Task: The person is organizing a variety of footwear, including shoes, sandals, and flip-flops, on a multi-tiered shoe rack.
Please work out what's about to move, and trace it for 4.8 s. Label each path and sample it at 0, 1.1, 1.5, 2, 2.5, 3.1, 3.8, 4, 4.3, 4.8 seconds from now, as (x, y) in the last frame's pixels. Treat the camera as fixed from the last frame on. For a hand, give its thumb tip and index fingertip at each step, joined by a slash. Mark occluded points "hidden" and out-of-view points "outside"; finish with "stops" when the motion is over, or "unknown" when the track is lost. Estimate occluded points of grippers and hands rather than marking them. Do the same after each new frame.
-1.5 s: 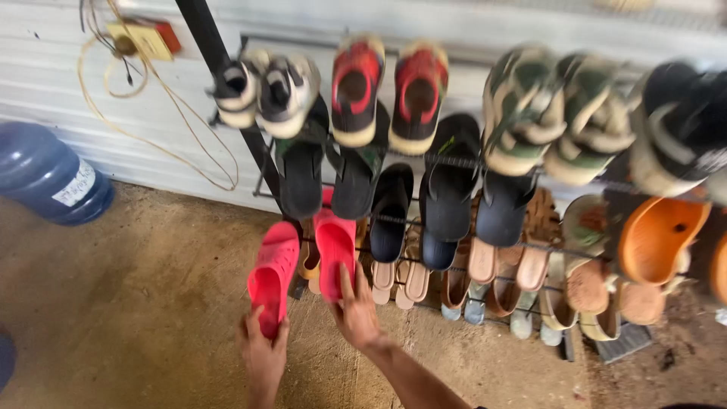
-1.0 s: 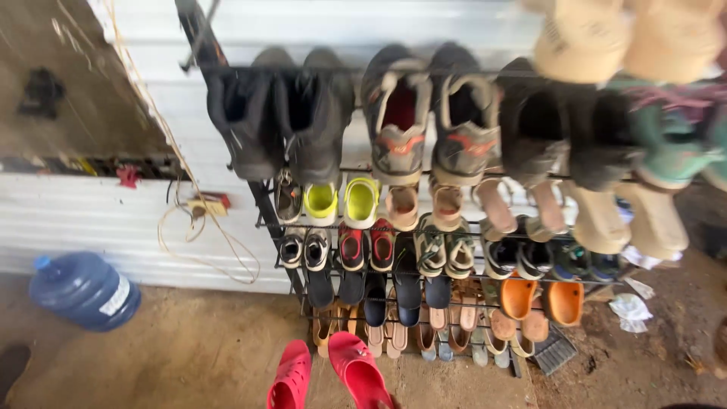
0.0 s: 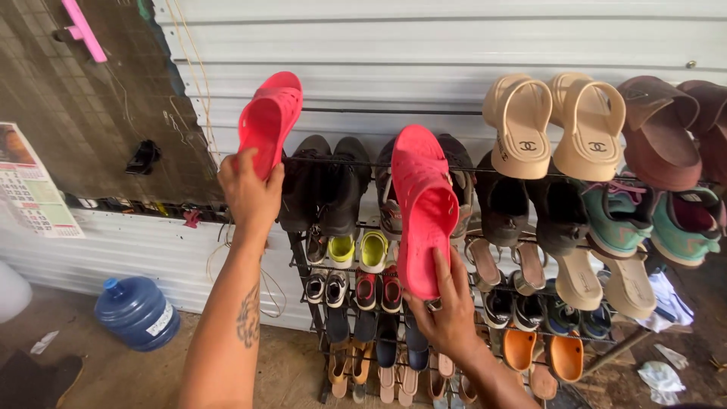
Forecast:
pink slide sandal: (268, 123) (276, 107) (272, 104) (273, 128) (273, 134) (273, 142) stops
pink slide sandal: (425, 209) (319, 105) (317, 105) (317, 132) (322, 139) (327, 146) stops
left hand: (279, 167)/(254, 149) (282, 150)/(260, 122) (280, 152)/(253, 118) (281, 154)/(260, 118) (256, 168)/(237, 149) (317, 316)/(316, 317) (345, 341)/(346, 340) (345, 361)/(346, 360) (359, 381)/(354, 375) (391, 345)/(370, 324)
right hand: (407, 290)/(437, 246) (305, 154)/(326, 118) (304, 151)/(327, 119) (303, 147)/(327, 121) unknown

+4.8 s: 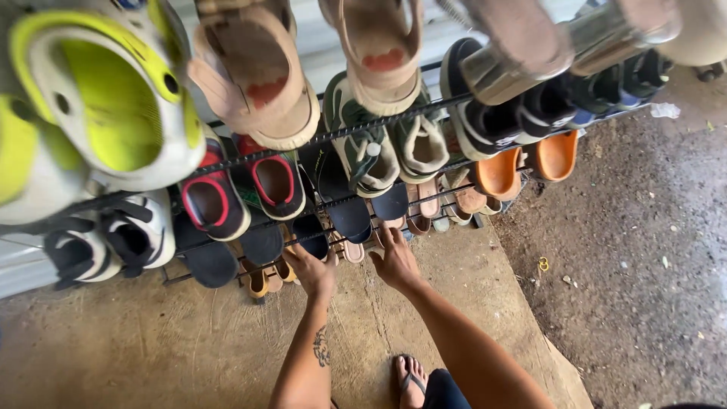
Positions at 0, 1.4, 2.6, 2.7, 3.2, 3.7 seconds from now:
black flip-flop: (310, 236) (323, 324) outside outside outside hidden
black flip-flop: hidden (390, 307) outside outside outside outside
left hand: (336, 250)/(292, 235) (342, 370)/(283, 340) outside outside outside unknown
right hand: (369, 254)/(384, 220) (386, 362)/(427, 321) outside outside outside outside

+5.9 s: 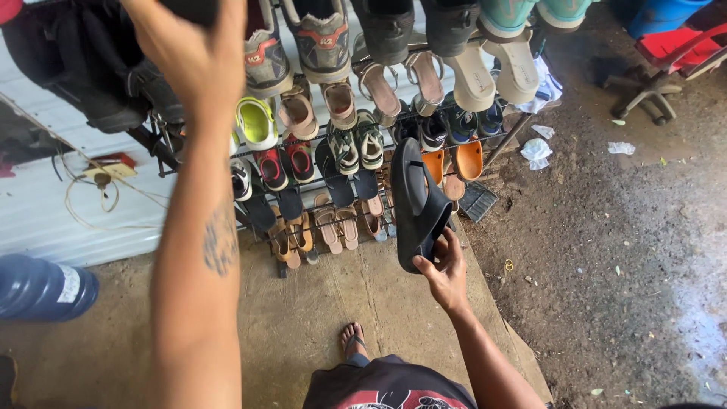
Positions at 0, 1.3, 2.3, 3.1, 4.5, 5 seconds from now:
pink slide sandal: (7, 9) (7, 9) (7, 9) (7, 9) (7, 9) outside
black flip-flop: hidden (306, 275) (200, 75) outside outside outside
black flip-flop: (418, 206) (396, 236) (387, 228) outside outside outside
right hand: (416, 256)/(439, 224) (406, 285)/(425, 249) (393, 282)/(415, 242) (318, 54)/outside outside outside

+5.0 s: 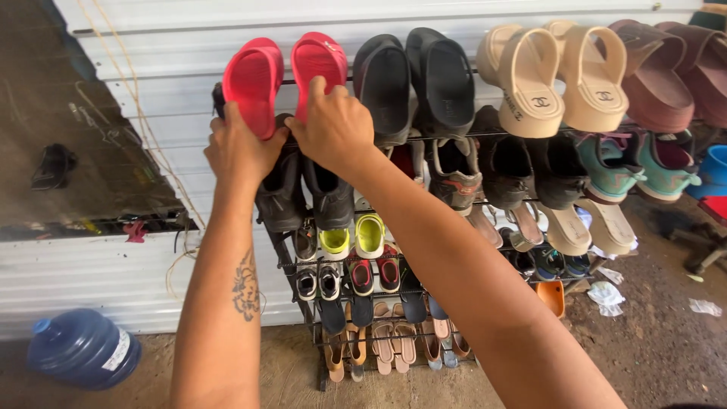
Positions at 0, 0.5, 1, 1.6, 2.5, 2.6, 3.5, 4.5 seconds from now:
pink slide sandal: (252, 84) (258, 82) (158, 209) (300, 382) (337, 332) (335, 328) (339, 326) (344, 329)
pink slide sandal: (318, 70) (324, 72) (341, 180) (418, 362) (409, 370) (405, 367) (381, 318) (370, 322)
left hand: (289, 133)/(237, 108) (286, 130)/(235, 103) (232, 243)/(175, 230) outside/(301, 408) (350, 346)/(328, 336) (349, 336)/(327, 326) (345, 335)/(330, 317) (361, 350)/(338, 332)
right hand: (289, 123)/(323, 94) (297, 122)/(336, 99) (331, 211)/(357, 166) outside/(440, 394) (410, 403)/(420, 385) (407, 399)/(418, 381) (374, 341)/(384, 324) (371, 342)/(385, 318)

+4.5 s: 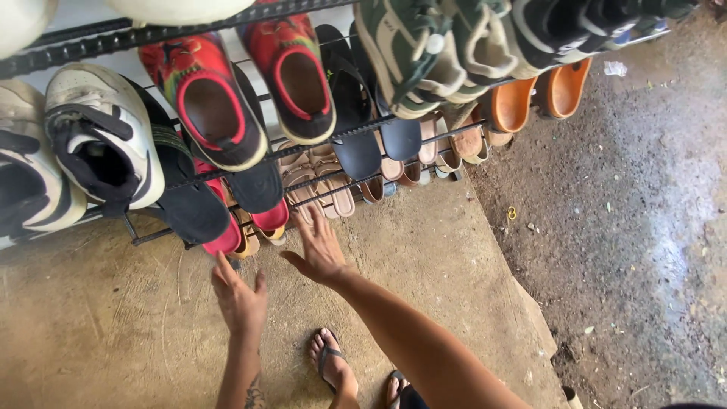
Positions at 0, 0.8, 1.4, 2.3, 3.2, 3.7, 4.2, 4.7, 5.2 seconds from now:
left hand: (266, 269)/(216, 252) (453, 402)/(405, 365) outside/(457, 378) (648, 366)/(593, 280) outside outside outside unknown
right hand: (279, 255)/(296, 210) (508, 365)/(543, 325) (618, 395)/(692, 349) outside outside outside outside unknown

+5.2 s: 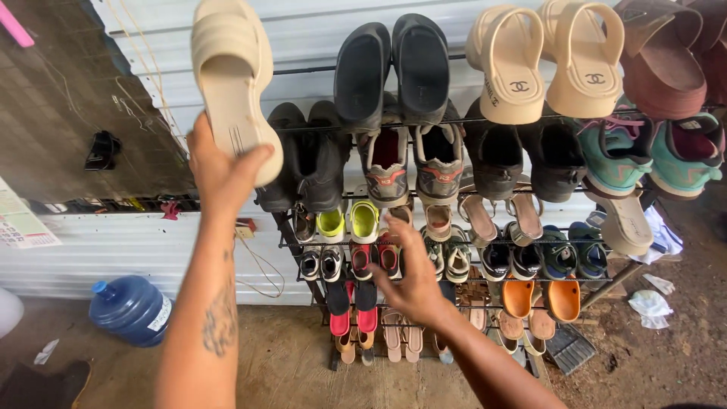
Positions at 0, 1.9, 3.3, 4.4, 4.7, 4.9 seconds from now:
cream platform slide: (235, 85) hidden (256, 69) stops
cream platform slide: (624, 223) (624, 223) (636, 213) (554, 192) (382, 76) (304, 45)
right hand: (370, 266)/(387, 223) (563, 239)/(592, 228) (624, 231)/(675, 210) (520, 278)/(554, 247) (382, 172)/(419, 129) (306, 146)/(340, 98)

